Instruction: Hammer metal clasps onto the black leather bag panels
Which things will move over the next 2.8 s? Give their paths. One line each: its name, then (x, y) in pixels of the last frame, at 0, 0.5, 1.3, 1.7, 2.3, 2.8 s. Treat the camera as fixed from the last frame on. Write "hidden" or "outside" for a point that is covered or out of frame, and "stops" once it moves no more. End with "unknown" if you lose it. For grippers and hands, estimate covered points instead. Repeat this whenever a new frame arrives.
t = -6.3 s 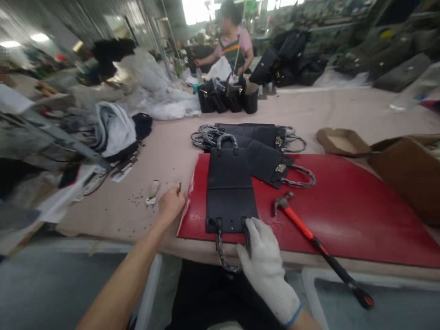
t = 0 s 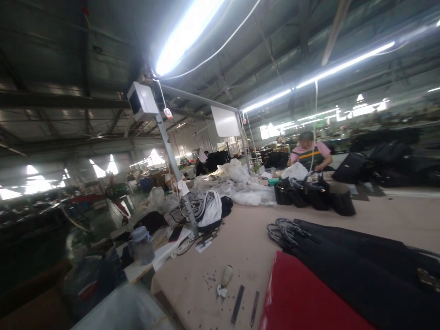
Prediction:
black leather bag panel with braided handles and clasp: (364, 273) (364, 273) (364, 273) (387, 288) outside outside

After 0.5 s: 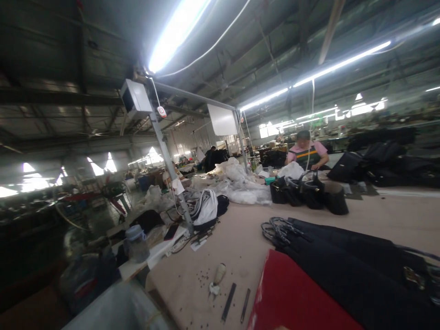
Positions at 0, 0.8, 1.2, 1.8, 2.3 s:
black leather bag panel with braided handles and clasp: (357, 272) (357, 272) (367, 283) outside (321, 325)

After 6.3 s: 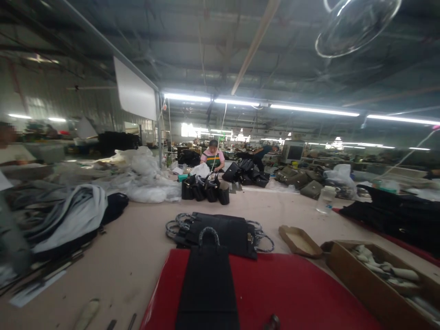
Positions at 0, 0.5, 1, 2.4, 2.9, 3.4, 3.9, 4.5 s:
black leather bag panel with braided handles and clasp: (208, 297) (200, 299) (197, 302) (202, 301) stops
tape-wrapped punch tool: (87, 314) (87, 314) (76, 318) outside outside outside outside outside

